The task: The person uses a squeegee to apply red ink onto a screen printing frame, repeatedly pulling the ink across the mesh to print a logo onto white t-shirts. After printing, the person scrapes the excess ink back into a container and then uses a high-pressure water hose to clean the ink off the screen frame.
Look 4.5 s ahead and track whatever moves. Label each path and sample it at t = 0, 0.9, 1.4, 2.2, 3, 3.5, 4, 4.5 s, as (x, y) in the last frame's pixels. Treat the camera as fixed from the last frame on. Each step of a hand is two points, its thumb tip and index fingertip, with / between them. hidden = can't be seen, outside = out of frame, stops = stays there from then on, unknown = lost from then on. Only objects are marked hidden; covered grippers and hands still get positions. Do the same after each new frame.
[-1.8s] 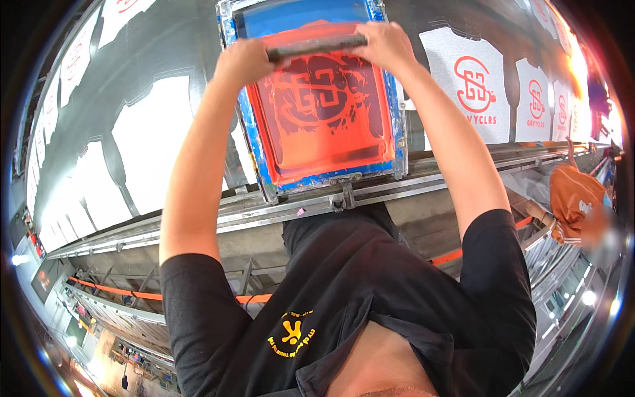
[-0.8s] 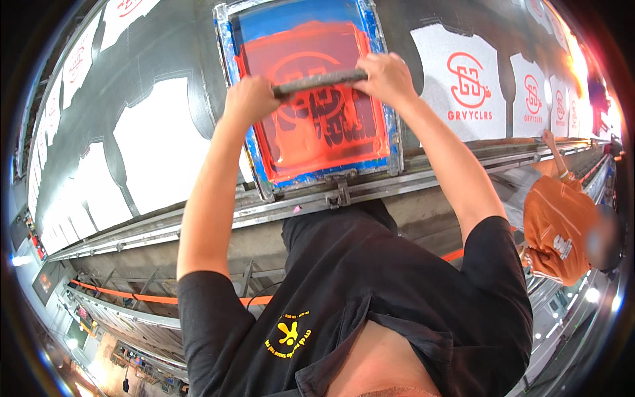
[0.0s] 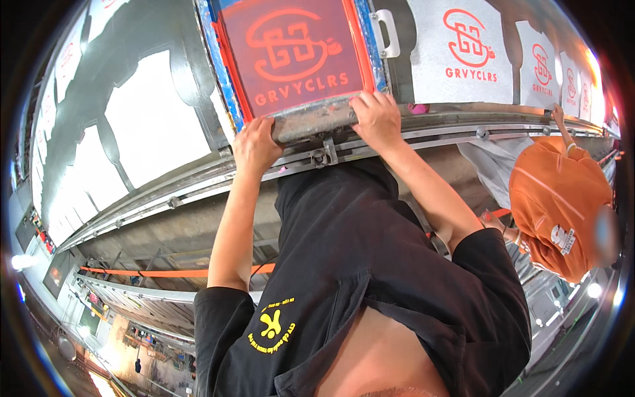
grey-handled squeegee: (314, 123) (214, 138) (185, 183) (175, 147) (142, 71) (162, 136) (141, 94) (158, 127)
blue screen printing frame: (293, 48) (181, 84) (145, 114) (148, 110) (143, 118) stops
left hand: (276, 139)/(272, 119) (193, 154)/(190, 142) (172, 199)/(169, 184) (159, 162)/(162, 151) (125, 95)/(122, 91) (141, 153)/(141, 142) (131, 116)/(124, 116) (140, 144)/(137, 139)
right hand: (351, 122)/(354, 109) (255, 28)/(261, 21) (192, 68)/(207, 55) (191, 69)/(205, 52) (164, 65)/(177, 36) (194, 126)/(183, 115) (160, 86)/(160, 74) (186, 115)/(176, 105)

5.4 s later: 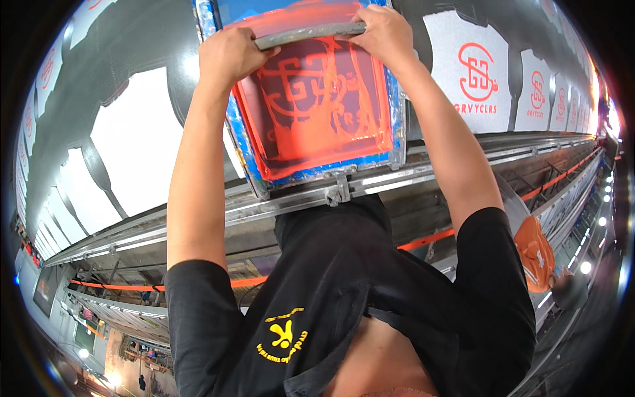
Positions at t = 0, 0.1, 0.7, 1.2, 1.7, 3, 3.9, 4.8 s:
grey-handled squeegee: (309, 34) (314, 62) (334, 148) (249, 173) (178, 204) (192, 123) (176, 202) (153, 147)
blue screen printing frame: (308, 79) (308, 79) (304, 67) (201, 99) (141, 142) (152, 137) (158, 129) (159, 122)
left hand: (275, 50)/(248, 47) (278, 78)/(254, 72) (301, 164)/(296, 147) (227, 189)/(225, 173) (165, 215)/(163, 199) (176, 116)/(188, 114) (160, 213)/(159, 201) (142, 168)/(141, 156)
right hand: (342, 37)/(358, 23) (351, 63)/(363, 50) (407, 50)/(419, 42) (307, 36)/(316, 23) (208, 84)/(220, 70) (206, 93)/(220, 75) (201, 89)/(218, 67) (210, 87)/(227, 66)

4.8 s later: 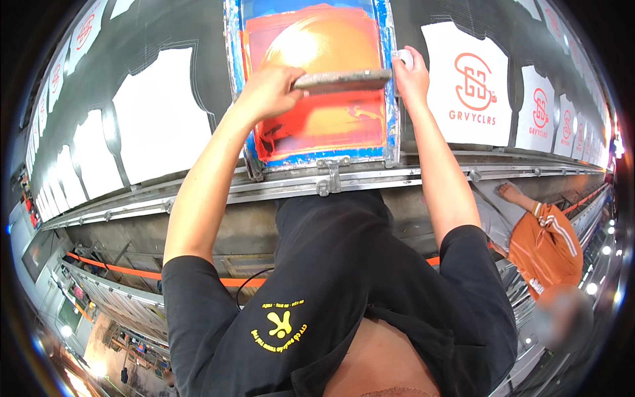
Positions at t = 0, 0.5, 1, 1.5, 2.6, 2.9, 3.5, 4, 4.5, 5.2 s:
grey-handled squeegee: (332, 80) (324, 18) (311, 72) (317, 99) (316, 92) (312, 9) (323, 147) (327, 142) (188, 149) (164, 119)
blue screen printing frame: (314, 67) (316, 72) (310, 71) (310, 71) (310, 71) (310, 71) (310, 71) (310, 68) (172, 109) (160, 114)
left hand: (303, 97)/(302, 85) (294, 28)/(282, 22) (274, 81)/(267, 69) (291, 113)/(270, 108) (291, 108)/(265, 105) (285, 25)/(259, 23) (287, 159)/(282, 139) (302, 155)/(303, 139) (180, 158)/(169, 150) (154, 133)/(152, 116)
right hand: (395, 58)/(406, 48) (394, 56)/(413, 48) (351, 70)/(353, 68) (357, 100)/(366, 90) (351, 95)/(365, 84) (337, 15)/(357, 6) (359, 154)/(364, 138) (403, 39)/(412, 36) (244, 66)/(257, 54) (222, 76)/(235, 62)

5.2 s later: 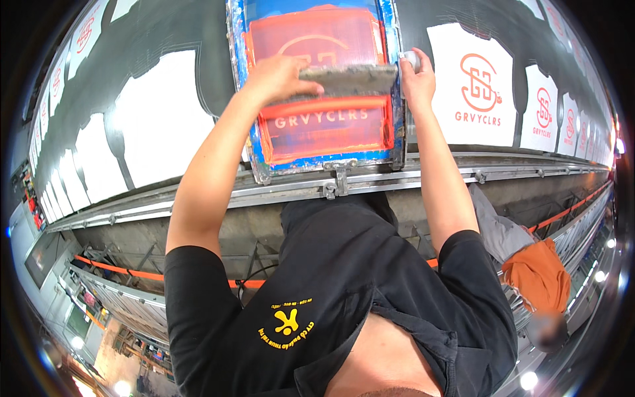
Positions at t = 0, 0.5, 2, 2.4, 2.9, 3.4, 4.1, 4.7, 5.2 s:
grey-handled squeegee: (335, 80) (329, 22) (322, 50) (327, 147) (321, 24) (331, 148) (301, 147) (181, 160) (165, 103)
blue screen printing frame: (317, 73) (318, 74) (318, 74) (318, 74) (318, 74) (318, 74) (273, 72) (167, 113) (170, 112)
left hand: (320, 92)/(304, 73) (297, 34)/(281, 26) (293, 64)/(274, 57) (299, 159)/(286, 143) (293, 38)/(271, 36) (294, 159)/(290, 138) (274, 159)/(273, 143) (171, 170)/(168, 154) (153, 117)/(150, 104)
right hand: (403, 59)/(413, 51) (403, 53)/(420, 45) (352, 54)/(367, 44) (365, 142)/(372, 136) (347, 29)/(368, 21) (368, 147)/(372, 141) (380, 29)/(386, 26) (224, 74)/(236, 66) (225, 75)/(240, 65)

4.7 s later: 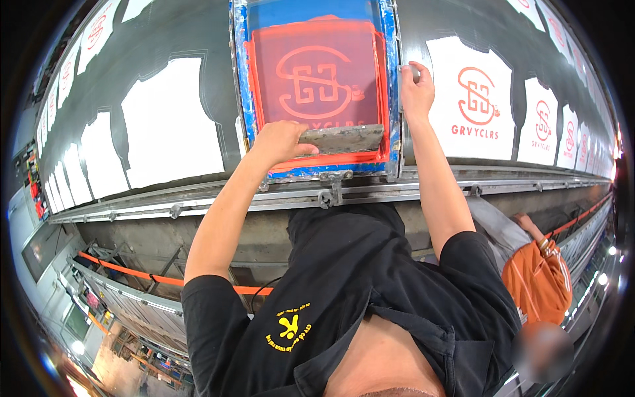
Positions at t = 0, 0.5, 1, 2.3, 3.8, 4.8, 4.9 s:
grey-handled squeegee: (329, 140) (332, 69) (324, 35) (320, 56) (324, 158) (195, 150) (187, 155)
blue screen printing frame: (317, 81) (317, 82) (315, 85) (315, 85) (315, 85) (182, 111) (175, 116)
left hand: (315, 150)/(303, 130) (311, 79)/(299, 63) (290, 51)/(274, 44) (293, 70)/(276, 67) (290, 169)/(285, 150) (187, 161)/(177, 152) (176, 164)/(168, 153)
right hand: (403, 68)/(409, 64) (400, 68)/(408, 65) (367, 43)/(382, 28) (354, 62)/(366, 53) (355, 162)/(365, 153) (255, 70)/(266, 59) (240, 74)/(251, 65)

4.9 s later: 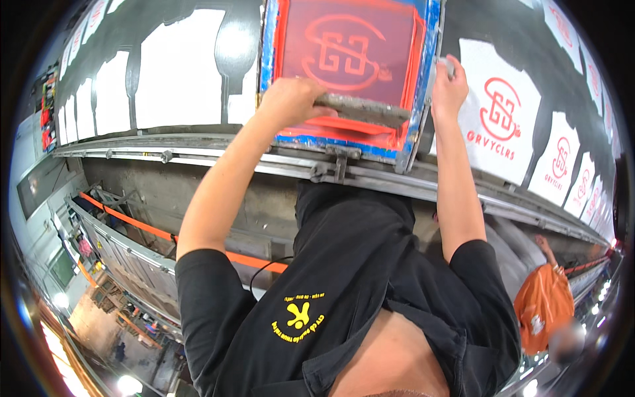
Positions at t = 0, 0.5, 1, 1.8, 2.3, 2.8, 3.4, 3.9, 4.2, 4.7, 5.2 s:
grey-handled squeegee: (351, 108) (330, 105) (361, 5) (331, 121) (356, 8) (335, 106) (353, 6) (338, 96) (323, 122) (309, 123) (200, 101)
blue screen printing frame: (347, 58) (335, 55) (338, 55) (332, 52) (332, 52) (332, 52) (332, 52) (332, 52) (332, 52) (311, 40) (200, 56)
left hand: (333, 113)/(317, 95) (320, 105)/(310, 91) (336, 10)/outside (293, 125)/(289, 109) (321, 19)/(298, 14) (299, 108)/(293, 94) (321, 17)/(299, 13) (300, 99)/(294, 83) (295, 131)/(289, 111) (282, 133)/(286, 115) (191, 112)/(187, 100)
right hand: (440, 61)/(443, 57) (424, 60)/(436, 56) (430, 61)/(444, 62) (371, 132)/(368, 116) (380, 22)/(398, 19) (377, 118)/(379, 105) (376, 19)/(400, 17) (375, 104)/(382, 98) (368, 119)/(382, 105) (418, 32)/(432, 30) (278, 32)/(288, 26)

